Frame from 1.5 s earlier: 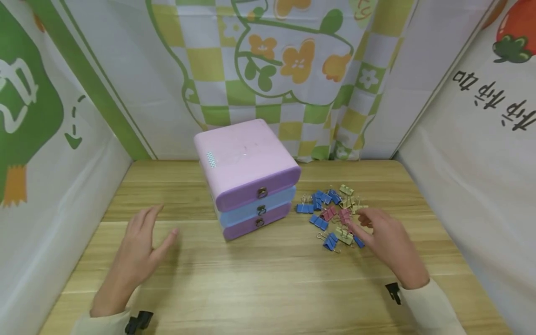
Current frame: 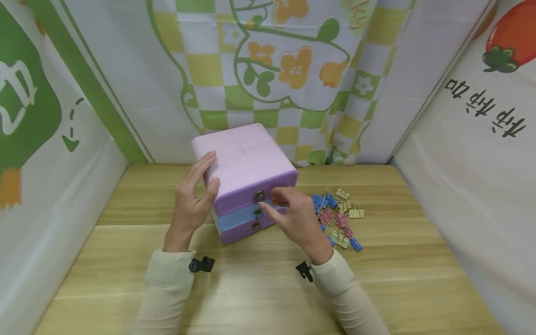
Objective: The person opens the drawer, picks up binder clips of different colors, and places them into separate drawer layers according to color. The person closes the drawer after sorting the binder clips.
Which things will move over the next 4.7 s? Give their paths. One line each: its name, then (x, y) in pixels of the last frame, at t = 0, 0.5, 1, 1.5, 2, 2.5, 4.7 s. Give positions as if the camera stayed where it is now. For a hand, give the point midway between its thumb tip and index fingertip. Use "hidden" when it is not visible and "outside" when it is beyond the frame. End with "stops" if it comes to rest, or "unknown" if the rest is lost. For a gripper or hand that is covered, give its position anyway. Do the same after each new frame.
purple top drawer: (258, 194) (258, 194) (258, 193) (259, 195) (261, 200) (265, 208) (265, 211)
right hand: (257, 201) (252, 202) (250, 205) (251, 206) (256, 216) (264, 227) unknown

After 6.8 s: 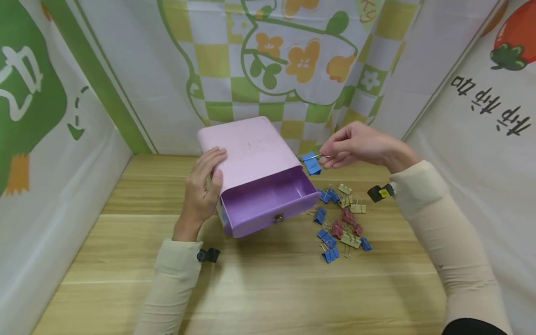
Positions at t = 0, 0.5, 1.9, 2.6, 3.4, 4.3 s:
blue binder clip: (312, 164) (273, 187) (240, 214) stops
blue binder clip: (320, 215) (320, 215) (320, 215) (320, 215) (320, 215) (311, 224)
right hand: (315, 154) (277, 176) (266, 178) (313, 163) (314, 204) (306, 217)

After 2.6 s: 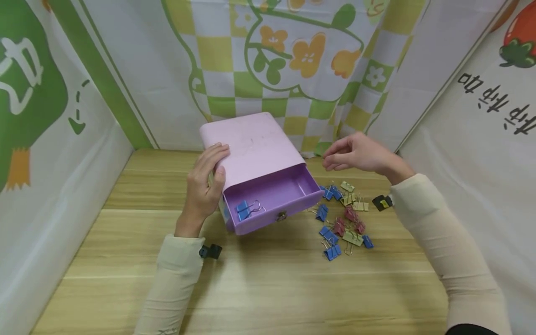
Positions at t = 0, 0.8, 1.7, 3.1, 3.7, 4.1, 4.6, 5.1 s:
blue binder clip: (322, 213) (322, 213) (315, 223) (322, 163) (276, 188) (257, 203) (251, 207) (253, 208)
right hand: (317, 160) (317, 202) (308, 215) (322, 162) (278, 181) (259, 197) (252, 200) (265, 186)

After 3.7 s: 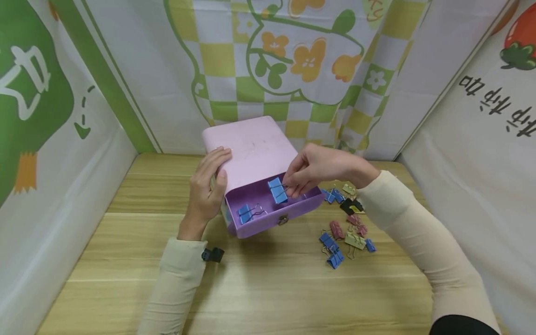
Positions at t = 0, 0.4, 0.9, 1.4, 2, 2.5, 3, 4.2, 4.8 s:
blue binder clip: (277, 191) (259, 205) (253, 209) stops
blue binder clip: (336, 260) (336, 260) (336, 260) (336, 260) (336, 260) (336, 260) (336, 260) (321, 248) (334, 202)
right hand: (279, 184) (261, 199) (254, 203) (267, 189) (315, 178) (326, 223) (324, 243) (321, 241) (334, 200)

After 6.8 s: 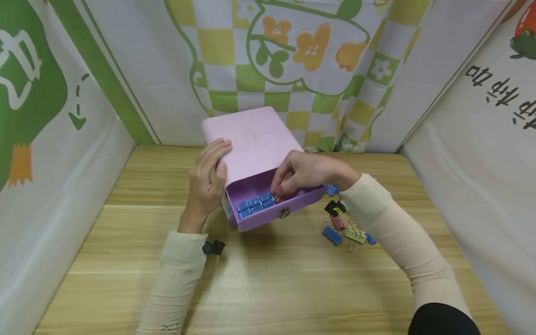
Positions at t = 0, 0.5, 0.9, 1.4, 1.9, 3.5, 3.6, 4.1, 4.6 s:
blue binder clip: (332, 235) (332, 235) (332, 235) (332, 235) (332, 235) (328, 221) (333, 213) (340, 171) (304, 174)
right hand: (269, 192) (272, 191) (293, 172) (330, 172) (338, 202) (326, 213) (331, 206) (340, 166) (304, 167)

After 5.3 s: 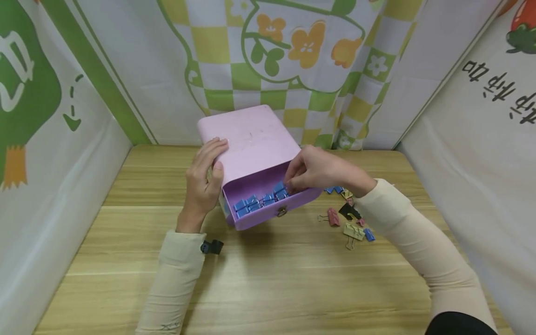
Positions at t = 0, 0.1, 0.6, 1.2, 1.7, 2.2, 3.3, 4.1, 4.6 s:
blue binder clip: (329, 190) (329, 190) (329, 190) (329, 190) (329, 190) (329, 190) (329, 190) (322, 201) (321, 197)
right hand: (280, 186) (278, 187) (276, 186) (279, 185) (302, 158) (323, 159) (316, 175) (311, 192) (311, 182)

